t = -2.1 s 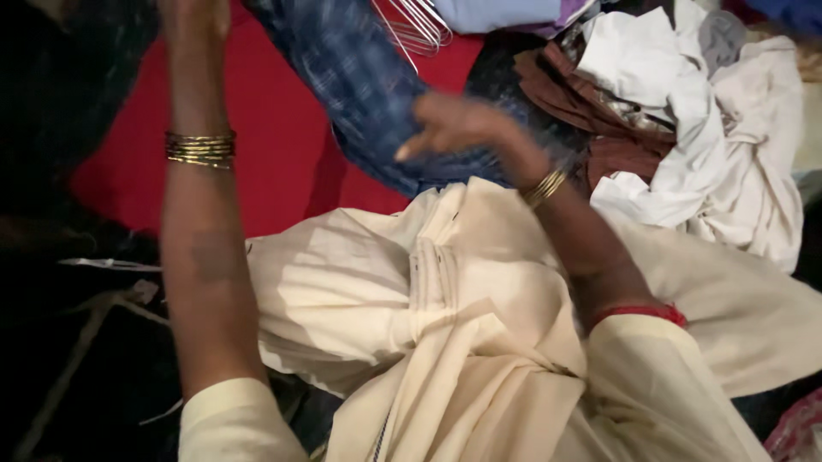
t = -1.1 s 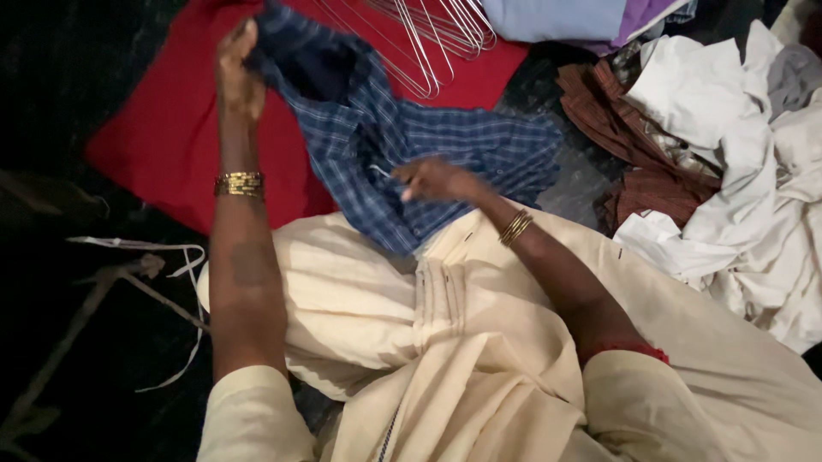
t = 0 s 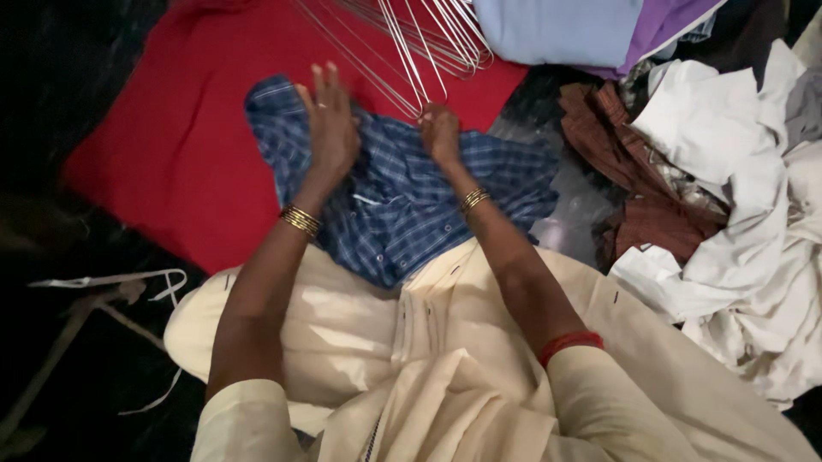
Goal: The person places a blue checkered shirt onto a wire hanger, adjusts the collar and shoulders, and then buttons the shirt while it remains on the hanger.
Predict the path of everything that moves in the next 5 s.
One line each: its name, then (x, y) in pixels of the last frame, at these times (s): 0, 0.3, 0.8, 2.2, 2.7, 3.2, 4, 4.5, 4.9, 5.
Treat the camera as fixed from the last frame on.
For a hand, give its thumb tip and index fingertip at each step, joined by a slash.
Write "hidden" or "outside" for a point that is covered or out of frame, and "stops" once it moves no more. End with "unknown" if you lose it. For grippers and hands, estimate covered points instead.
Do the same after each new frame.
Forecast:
wire hanger with red tip: hidden (353, 40) (356, 39) (377, 109) (365, 98) (394, 112) (450, 145) (450, 154) stops
left hand: (350, 121)/(343, 81) (387, 128)/(376, 105) (369, 112)/(361, 97) (303, 99)/(270, 83) (289, 89)/(256, 78) (312, 104)/(285, 76) (356, 154)/(340, 146) (332, 162)/(310, 135) (316, 145)/(297, 148) (309, 140)/(297, 137)
right hand: (426, 112)/(425, 120) (413, 111)/(418, 116) (403, 104)/(402, 101) (480, 161)/(465, 153) (474, 129)/(459, 117) (472, 128)/(460, 119) (474, 110)/(463, 104) (471, 126)/(460, 121) stops

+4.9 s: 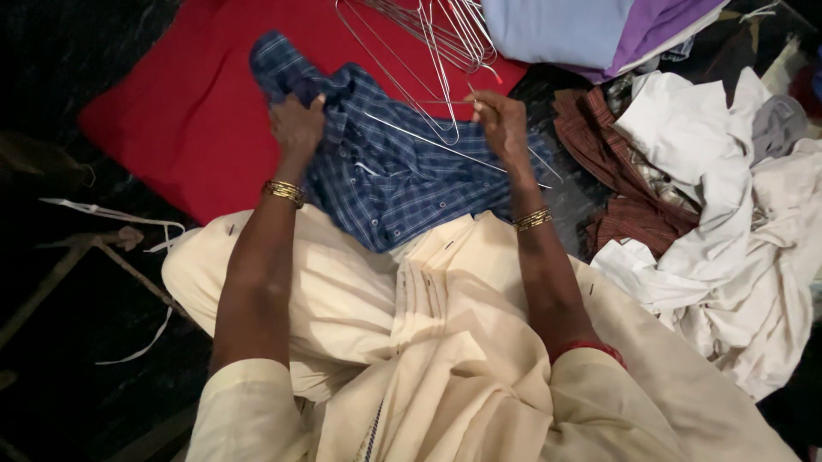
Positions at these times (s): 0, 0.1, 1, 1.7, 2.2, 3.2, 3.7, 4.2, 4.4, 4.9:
blue checkered shirt: (392, 164) (390, 161) (379, 147) (363, 149) (369, 144) (391, 121) (420, 146) (434, 149) (435, 149) (425, 121)
wire hanger with red tip: (456, 126) (454, 124) (479, 115) (458, 138) (447, 149) (511, 100) (537, 142) (522, 142) stops
left hand: (319, 104)/(299, 105) (313, 99)/(300, 94) (300, 67)/(319, 37) (321, 67)/(339, 32) (327, 76)/(345, 41) (267, 33)/(274, 14) (357, 87)/(370, 76) (392, 146)/(380, 110) (386, 150)/(379, 126) (332, 46)/(337, 46)
right hand: (480, 103)/(469, 96) (481, 102)/(470, 96) (508, 92)/(496, 82) (474, 108)/(463, 107) (442, 124)/(435, 119) (525, 65)/(513, 58) (528, 115)/(521, 107) (519, 124)/(509, 117) (520, 121)/(511, 114) (527, 119)/(518, 109)

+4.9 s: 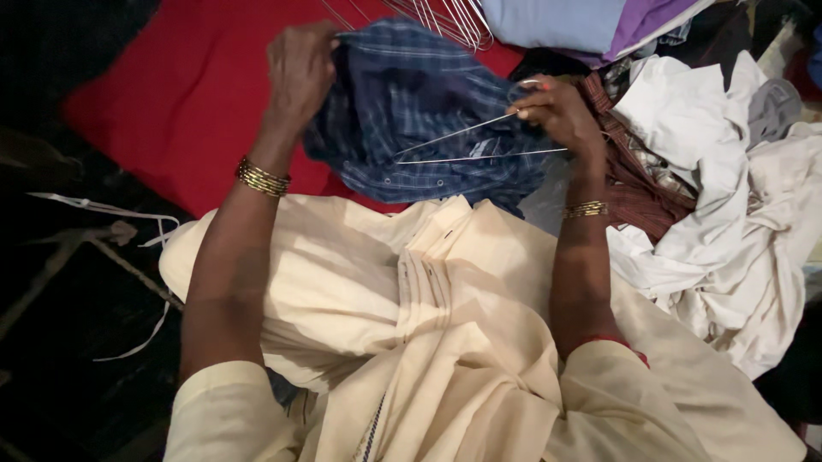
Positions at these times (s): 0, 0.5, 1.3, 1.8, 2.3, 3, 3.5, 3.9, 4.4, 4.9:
blue checkered shirt: (417, 122) (433, 150) (419, 137) (422, 133) (400, 127) (397, 125) (404, 128) (399, 132) (399, 121) (409, 128)
wire hanger with red tip: (516, 135) (504, 132) (497, 132) (494, 132) (529, 132) (547, 177) stops
left hand: (322, 43)/(328, 43) (350, 134)/(347, 127) (386, 82)/(379, 62) (385, 53)/(391, 42) (307, 6)/outside outside (328, 14)/(344, 1) (333, 22)/(350, 7) (329, 21)/(339, 15) (375, 61)/(379, 40)
right hand: (523, 116)/(513, 107) (508, 114)/(501, 103) (502, 114)/(493, 106) (501, 121)/(492, 96) (540, 117)/(530, 111) (552, 138)/(548, 133) (470, 96)/(462, 78) (430, 100)/(435, 58) (448, 82)/(472, 35) (490, 59)/(499, 52)

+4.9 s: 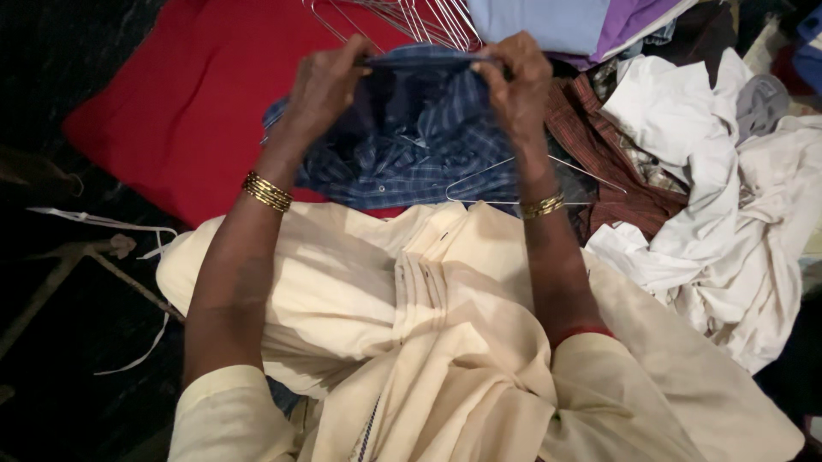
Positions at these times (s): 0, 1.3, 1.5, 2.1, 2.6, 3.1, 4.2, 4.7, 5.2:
blue checkered shirt: (398, 131) (421, 131) (417, 128) (413, 123) (407, 121) (405, 120) (416, 118) (395, 123) (364, 129)
wire hanger with red tip: (537, 178) (537, 178) (537, 172) (508, 91) (496, 89) (500, 86) (417, 110) (417, 89) (417, 67)
left hand: (362, 66)/(365, 45) (347, 70)/(369, 40) (341, 63)/(365, 35) (330, 33)/(332, 31) (317, 25)/(318, 35) (310, 25)/(312, 38) (366, 17)/(373, 15) unknown
right hand: (475, 60)/(484, 53) (535, 147)/(543, 113) (543, 147)/(542, 140) (544, 69)/(535, 65) (548, 62)/(535, 62) (566, 59)/(551, 55) (524, 55)/(513, 59) unknown

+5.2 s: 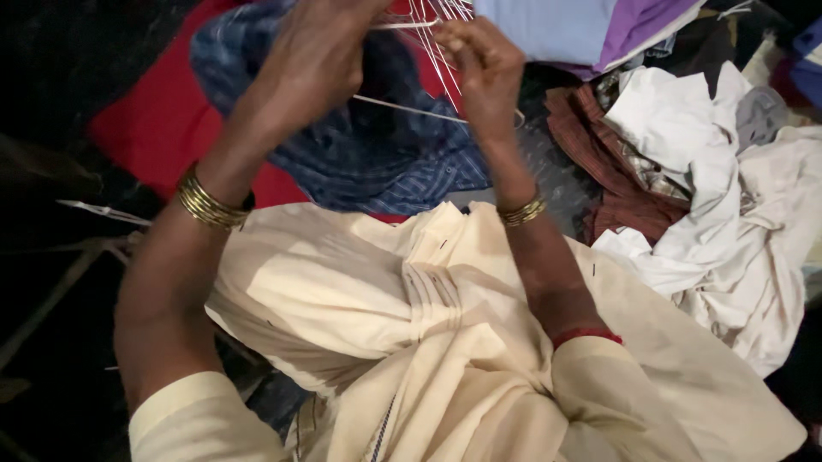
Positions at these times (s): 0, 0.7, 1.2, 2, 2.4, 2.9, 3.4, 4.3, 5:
blue checkered shirt: (366, 135) (364, 151) (370, 149) (383, 138) (377, 140) (394, 123) (384, 136) (384, 130) (370, 123)
wire hanger with red tip: (417, 67) (407, 105) (402, 103) (361, 91) (349, 113) (360, 121) (354, 81) (359, 93) (343, 67)
left hand: (352, 32)/outside (376, 85)/(403, 42) (390, 105)/(373, 87) (323, 80)/(336, 87) (332, 100)/(324, 99) (334, 99)/(328, 101) (332, 62)/(316, 65) (347, 74)/(345, 62) (336, 56)/(326, 66)
right hand: (453, 37)/(444, 34) (428, 85)/(418, 79) (421, 81)/(407, 73) (390, 165)/(396, 124) (433, 98)/(432, 96) (494, 50)/(489, 43) (482, 113)/(482, 99) (466, 80)/(478, 77) (428, 99)/(437, 82)

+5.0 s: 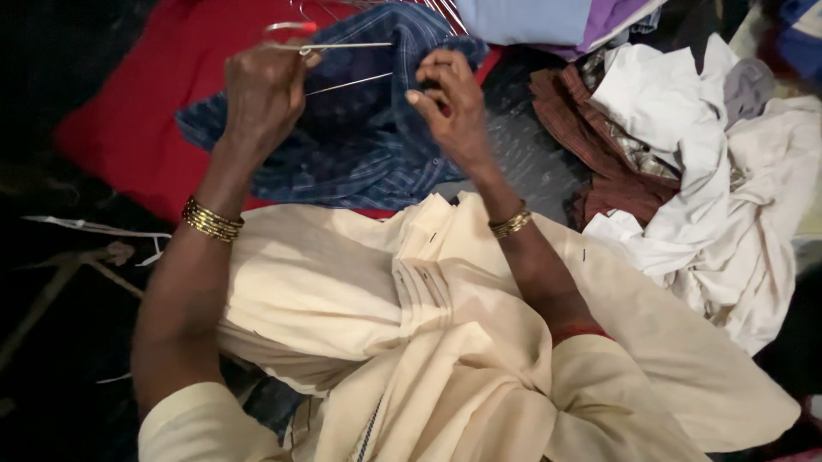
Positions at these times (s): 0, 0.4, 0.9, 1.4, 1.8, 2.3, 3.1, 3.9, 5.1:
blue checkered shirt: (353, 126) (354, 133) (352, 136) (359, 140) (368, 149) (361, 150) (402, 141) (392, 160) (398, 156)
wire hanger with red tip: (319, 68) (331, 76) (341, 76) (359, 88) (374, 99) (378, 95) (398, 49) (392, 98) (391, 97)
left hand: (310, 57)/(301, 68) (330, 67)/(320, 68) (336, 65)/(329, 66) (347, 78)/(344, 75) (366, 83)/(358, 84) (323, 107)/(315, 75) (368, 5)/outside (368, 86)/(370, 67) (365, 90)/(377, 75)
right hand: (412, 95)/(421, 77) (423, 85)/(434, 85) (419, 100)/(427, 91) (441, 95)/(449, 58) (421, 94)/(420, 79) (433, 81)/(432, 66) outside (433, 77)/(433, 62) (443, 99)/(451, 87)

